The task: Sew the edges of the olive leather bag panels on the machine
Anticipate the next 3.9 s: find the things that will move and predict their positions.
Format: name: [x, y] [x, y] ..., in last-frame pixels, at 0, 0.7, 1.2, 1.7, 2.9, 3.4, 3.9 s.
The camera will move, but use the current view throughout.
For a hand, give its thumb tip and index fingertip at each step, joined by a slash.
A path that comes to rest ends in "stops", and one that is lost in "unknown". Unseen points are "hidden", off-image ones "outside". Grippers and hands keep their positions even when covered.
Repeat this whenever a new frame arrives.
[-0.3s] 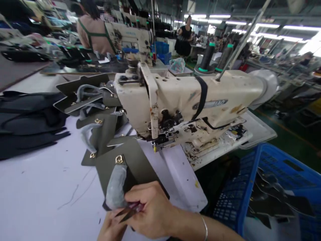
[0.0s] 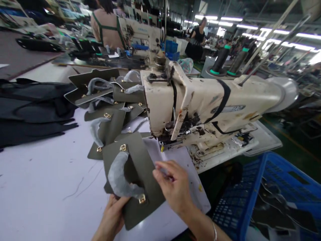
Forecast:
olive leather panel with wrapped handle: hidden [134, 137] [135, 131] [135, 129] [114, 159] [124, 169] [134, 162]
pink thread snips: [167, 174] [173, 157] [171, 152] [168, 154] [170, 151] [171, 154] [172, 152]
right hand: [153, 175]/[151, 169] [159, 152]/[157, 164] [158, 146]/[154, 155] [156, 145]/[156, 157] [159, 144]/[163, 155] [163, 151]/[170, 163] [163, 146]/[169, 160]

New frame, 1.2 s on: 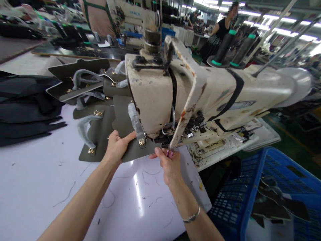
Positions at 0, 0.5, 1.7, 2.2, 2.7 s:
olive leather panel with wrapped handle: [129, 131] [129, 128] [105, 164] [118, 174] [129, 166]
right hand: [156, 147]/[152, 156] [154, 146]/[154, 158] [157, 145]/[162, 156] [162, 152]/[170, 165] [161, 146]/[168, 161]

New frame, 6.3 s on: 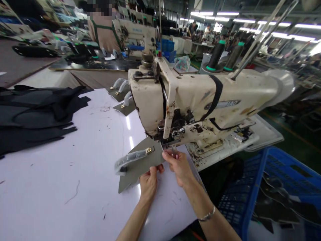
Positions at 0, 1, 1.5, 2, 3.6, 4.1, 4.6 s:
olive leather panel with wrapped handle: [140, 163] [142, 163] [141, 162] [145, 158] [127, 153] [124, 156] [127, 174]
pink thread snips: [173, 155] [178, 155] [171, 159] [177, 157] [170, 149] [165, 150] [165, 151]
right hand: [162, 152]/[163, 155] [165, 161]/[165, 165] [163, 157]/[162, 169] [163, 157]/[166, 167] [158, 146]/[158, 156] [153, 143]/[150, 152] [155, 144]/[153, 154]

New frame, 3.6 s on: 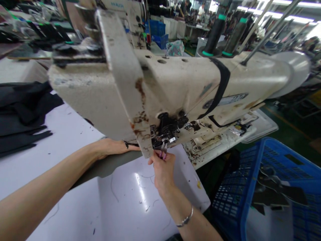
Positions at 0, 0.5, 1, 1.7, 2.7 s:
olive leather panel with wrapped handle: [109, 165] [107, 168] [111, 189] [157, 184] [156, 181]
pink thread snips: [164, 153] [158, 155] [158, 155] [168, 149] [169, 158]
right hand: [149, 151]/[150, 163] [143, 148]/[140, 158] [145, 148]/[144, 160] [150, 154]/[150, 155] [148, 167]/[150, 165]

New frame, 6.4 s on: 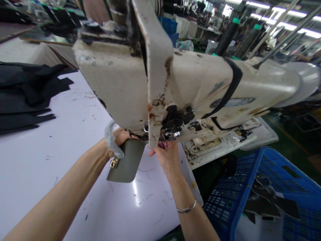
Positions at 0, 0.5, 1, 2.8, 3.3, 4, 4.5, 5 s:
olive leather panel with wrapped handle: hidden [129, 156] [130, 157] [136, 152] stops
pink thread snips: [162, 144] [163, 142] [161, 146] [165, 154] [164, 152] [164, 151] stops
right hand: [150, 143]/[149, 153] [151, 143]/[148, 153] [147, 144]/[147, 155] [152, 152]/[161, 164] [151, 151]/[158, 162] [151, 150]/[159, 160] stops

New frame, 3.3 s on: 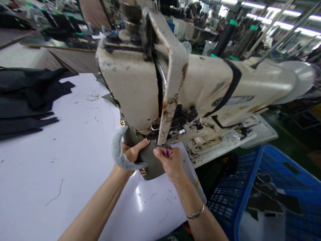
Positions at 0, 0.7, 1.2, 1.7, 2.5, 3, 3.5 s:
pink thread snips: [167, 151] [167, 150] [167, 149] [168, 149] [171, 147] [175, 140] [175, 141]
left hand: [152, 138]/[146, 133] [150, 138]/[144, 129] [150, 140]/[146, 136] [149, 139]/[144, 136] [151, 140]/[145, 139] [152, 141]/[149, 142] [153, 140]/[148, 141]
right hand: [155, 150]/[162, 161] [155, 149]/[163, 159] [155, 149]/[165, 158] [155, 149]/[164, 157] [160, 146]/[166, 156] [164, 140]/[171, 150] [164, 141]/[171, 151]

